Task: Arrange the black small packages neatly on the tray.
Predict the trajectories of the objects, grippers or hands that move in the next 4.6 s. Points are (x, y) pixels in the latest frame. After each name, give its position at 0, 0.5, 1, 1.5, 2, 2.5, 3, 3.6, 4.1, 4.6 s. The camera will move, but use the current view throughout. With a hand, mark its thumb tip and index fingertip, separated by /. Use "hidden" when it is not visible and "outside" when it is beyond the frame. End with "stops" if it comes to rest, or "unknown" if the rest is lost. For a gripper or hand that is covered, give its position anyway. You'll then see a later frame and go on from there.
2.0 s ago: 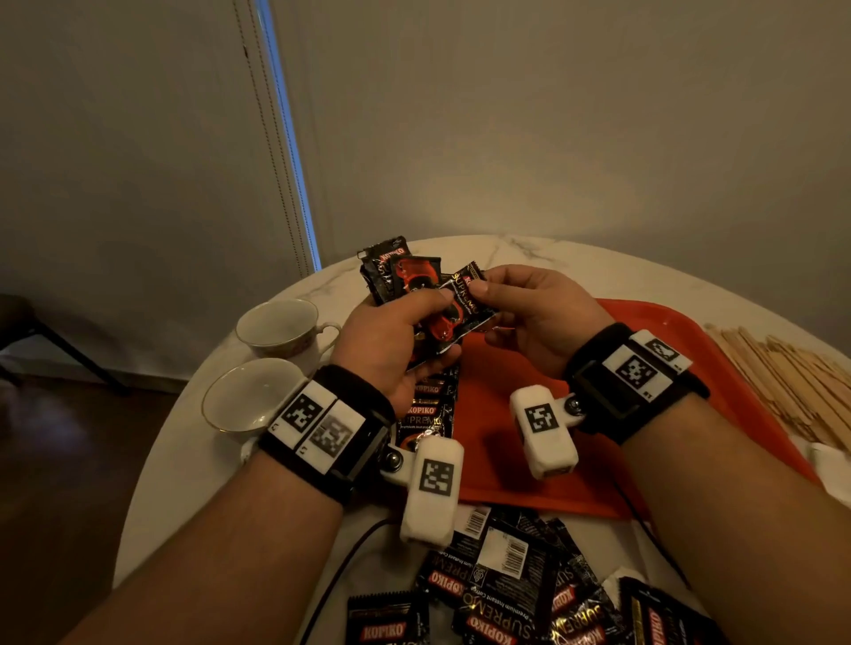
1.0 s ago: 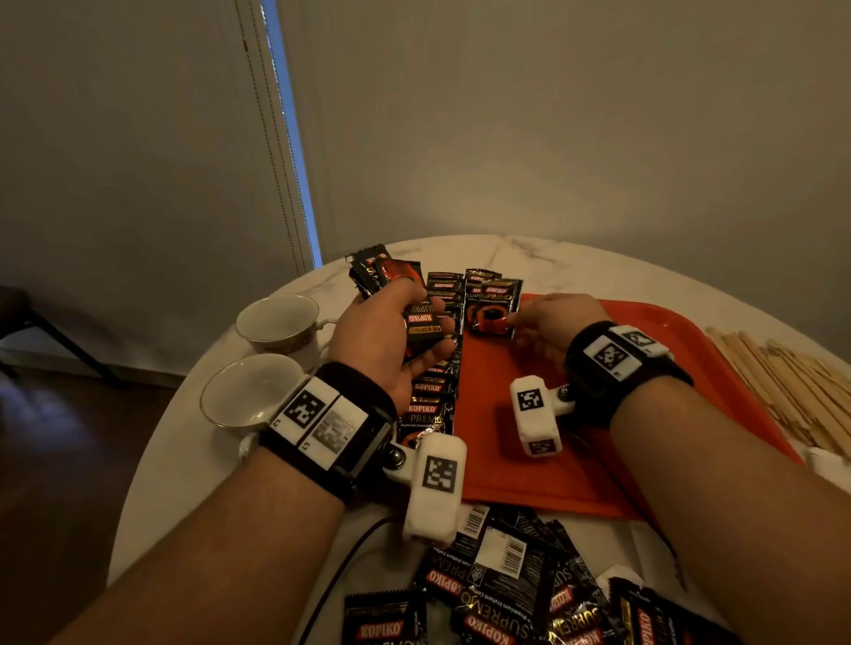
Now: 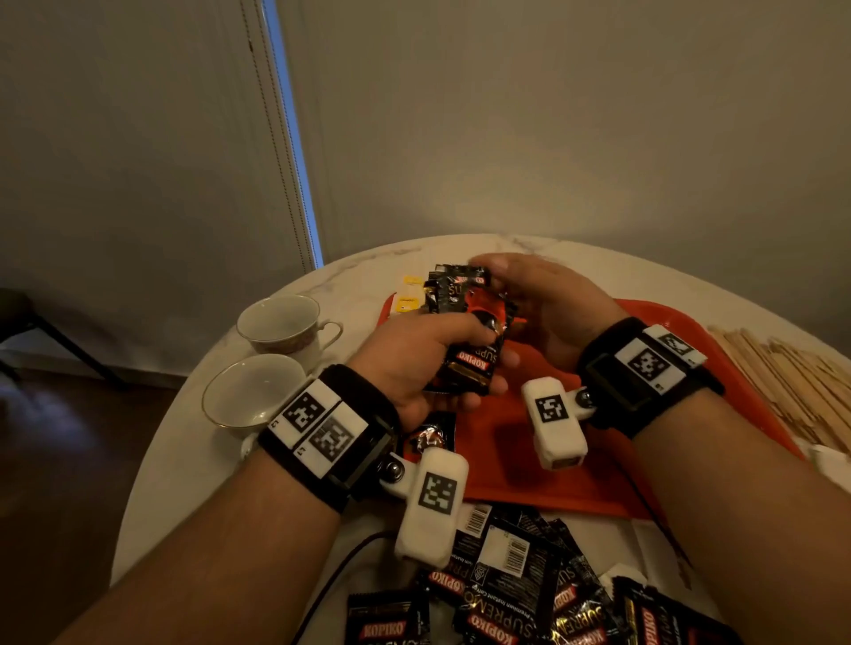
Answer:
small bunch of black coffee sachets: (464, 323) (466, 308) (414, 283) (438, 285) (401, 281) (404, 282) (401, 281) (414, 281) (391, 271) (391, 271)
black Kopiko coffee sachet: hidden hidden (496, 304) (460, 298) (459, 288) (494, 312) (486, 326) hidden hidden hidden
black Kopiko coffee sachet: hidden hidden hidden hidden hidden hidden hidden (450, 289) (457, 315) (501, 321)
left hand: (491, 334)/(500, 333) (476, 294)/(466, 295) (429, 276)/(427, 275) (488, 328)/(455, 280) (452, 298)/(432, 286) (440, 294)/(424, 283) (436, 293)/(422, 281) (464, 300)/(450, 289) (440, 284)/(418, 275) (424, 278)/(420, 278)
right hand: (486, 267)/(470, 269) (499, 276)/(478, 262) (510, 274)/(514, 280) (481, 283)/(468, 272) (483, 289)/(469, 273) (514, 323)/(516, 313) (509, 317)/(508, 314) (471, 292)/(473, 293) (458, 329)/(443, 310) (513, 315)/(513, 311)

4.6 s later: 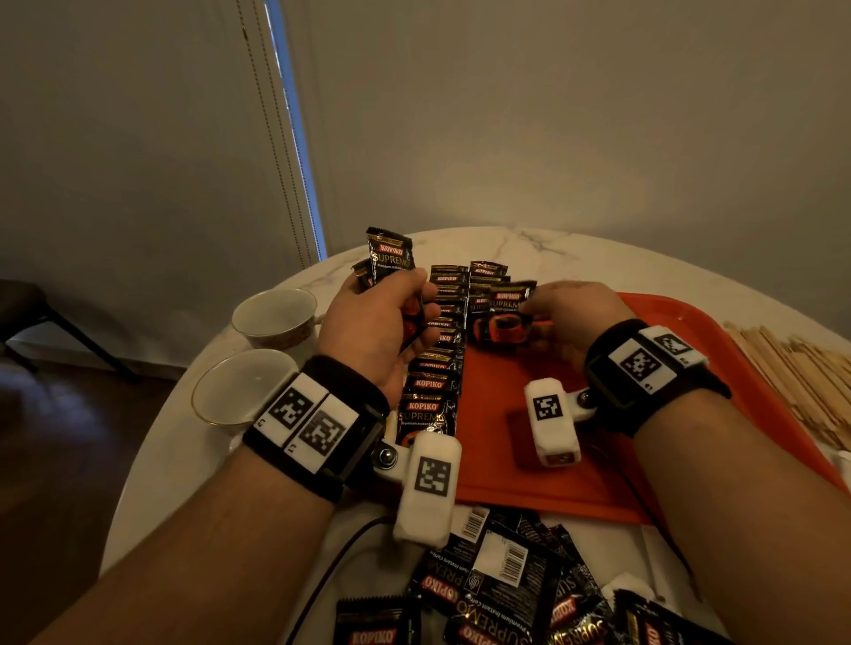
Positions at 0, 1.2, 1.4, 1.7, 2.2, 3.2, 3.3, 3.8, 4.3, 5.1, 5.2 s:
small bunch of black coffee sachets: (388, 263) (389, 265) (391, 265) (390, 264) (430, 286) (397, 288) (397, 288) (418, 280) hidden hidden hidden
black Kopiko coffee sachet: (504, 315) (490, 335) (490, 336) (489, 336) (489, 336) hidden hidden hidden hidden hidden hidden
black Kopiko coffee sachet: hidden hidden hidden hidden (444, 267) (488, 345) (488, 345) (487, 350) (487, 350) hidden hidden
black Kopiko coffee sachet: hidden hidden hidden hidden hidden hidden hidden (442, 303) (465, 293) (491, 357) (489, 357)
left hand: (423, 271)/(419, 270) (428, 281)/(422, 275) (429, 280)/(424, 278) (425, 276)/(423, 275) (444, 289)/(444, 284) (429, 293)/(425, 273) (429, 293)/(425, 275) (432, 284)/(437, 279) (465, 322)/(454, 283) (422, 306)/(418, 288) (422, 304)/(420, 290)
right hand: (518, 309)/(517, 306) (501, 331)/(513, 322) (507, 328)/(515, 322) (512, 319)/(516, 318) (486, 262)/(485, 277) (508, 328)/(509, 322) (506, 328)/(507, 320) (497, 275)/(504, 281) (485, 278)/(486, 267) (511, 332)/(509, 327) (508, 334)/(506, 328)

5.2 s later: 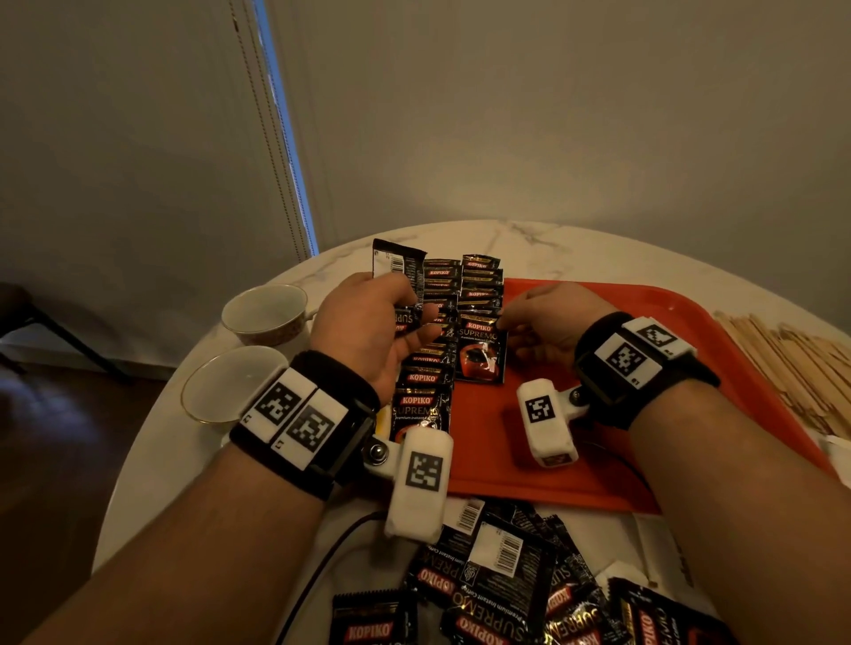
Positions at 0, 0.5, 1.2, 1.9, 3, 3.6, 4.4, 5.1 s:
large bunch of black coffee sachets: (496, 573) (496, 573) (496, 573) (496, 573) (496, 573) (496, 573) (445, 563) (432, 564)
black Kopiko coffee sachet: (399, 278) (414, 278) (466, 278) (485, 357) (476, 364) stops
black Kopiko coffee sachet: (662, 617) (662, 617) (662, 617) (662, 617) (662, 617) (662, 617) (619, 572) (516, 606)
left hand: (413, 298)/(411, 284) (423, 302)/(422, 281) (442, 315)/(448, 257) (424, 302)/(424, 269) (420, 278)/(422, 261) (475, 600)/(444, 523) outside/(409, 552) outside/(403, 557)
right hand: (500, 327)/(499, 320) (498, 290)/(504, 293) (470, 279)/(463, 257) (499, 329)/(493, 319) (483, 267)/(492, 276) (456, 446)/(459, 430) (610, 588)/(576, 547) outside/(447, 561)

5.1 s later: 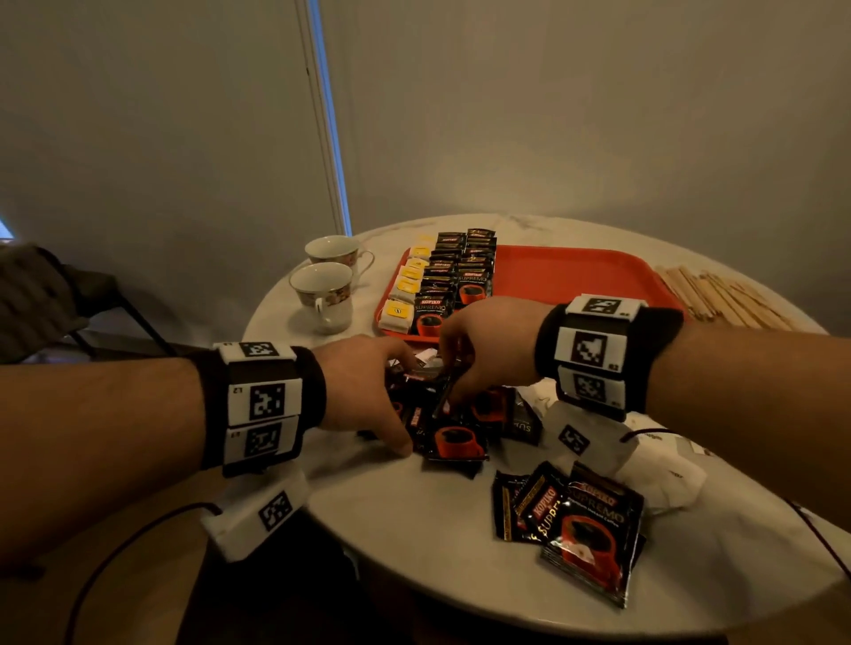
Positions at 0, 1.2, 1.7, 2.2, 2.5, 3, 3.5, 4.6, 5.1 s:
large bunch of black coffee sachets: (439, 412) (418, 397) (413, 396) (412, 382) (422, 317) (458, 276) (483, 251) (461, 260) (452, 265)
left hand: (414, 449)/(421, 365) (404, 446)/(417, 356) (407, 433)/(409, 352) (409, 398)/(398, 349) (437, 343)/(401, 320) (460, 268)/(443, 252) (503, 235)/(508, 245) (460, 252)/(479, 247) (449, 243)/(464, 247)
right hand: (445, 395)/(446, 363) (437, 417)/(396, 360) (426, 438)/(390, 360) (415, 426)/(386, 350) (426, 342)/(420, 319) (453, 298)/(443, 274) (490, 253)/(468, 248) (476, 265)/(467, 239) (469, 265)/(474, 240)

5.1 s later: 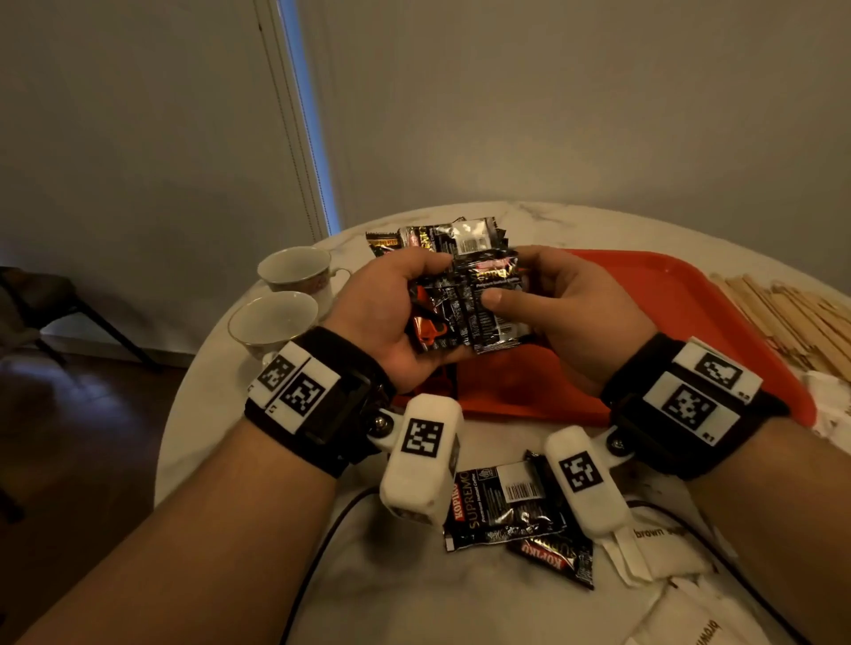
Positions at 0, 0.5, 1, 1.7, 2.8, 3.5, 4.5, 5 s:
large bunch of black coffee sachets: (455, 282) (455, 282) (441, 278) (430, 267) (423, 267) (428, 269) (436, 259) (402, 242)
black Kopiko coffee sachet: (495, 302) (529, 277) (487, 273) (482, 281) (487, 330) (487, 330) (487, 330) hidden
black Kopiko coffee sachet: hidden hidden hidden hidden (456, 256) (516, 223) (493, 262) (488, 337)
left hand: (453, 265)/(472, 265) (467, 279)/(487, 277) (466, 285)/(475, 276) (456, 295)/(454, 284) (434, 281)/(432, 272) (451, 296)/(453, 281) (472, 300)/(474, 280) (426, 264)/(422, 262)
right hand: (483, 299)/(488, 258) (510, 275)/(504, 250) (490, 289)/(491, 276) (498, 291)/(501, 253) (515, 280)/(517, 290) (535, 239)/(557, 241) (504, 283)/(518, 248) (514, 343)/(512, 323)

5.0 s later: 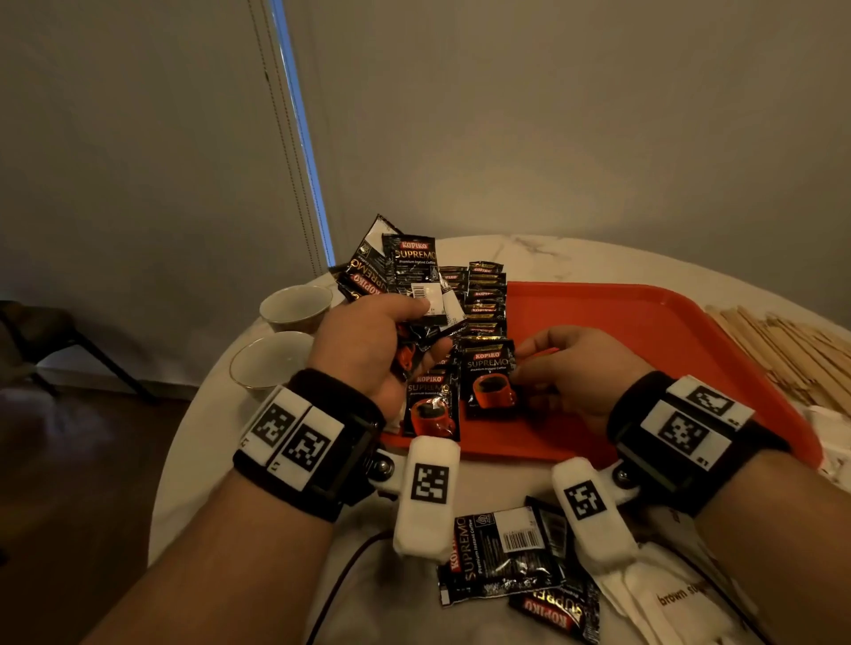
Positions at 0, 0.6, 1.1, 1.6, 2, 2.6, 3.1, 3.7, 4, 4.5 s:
large bunch of black coffee sachets: (403, 286) (431, 294) (430, 306) (436, 305) (434, 297) (409, 288) stops
black Kopiko coffee sachet: hidden hidden (527, 317) (483, 326) (490, 299) (482, 404) stops
left hand: (427, 307)/(422, 305) (453, 332)/(451, 315) (444, 317)/(447, 300) (472, 347)/(473, 308) (462, 307)/(465, 302) (417, 288)/(419, 291) (415, 291)/(416, 294) stops
right hand: (515, 382)/(513, 362) (510, 299)/(503, 322) (528, 307)/(533, 315) (502, 323)/(479, 287) (515, 303)/(516, 301) (502, 386)/(505, 375) (500, 375)/(510, 377) (516, 334)/(516, 341) (520, 319)/(525, 323) (514, 276)/(506, 297)

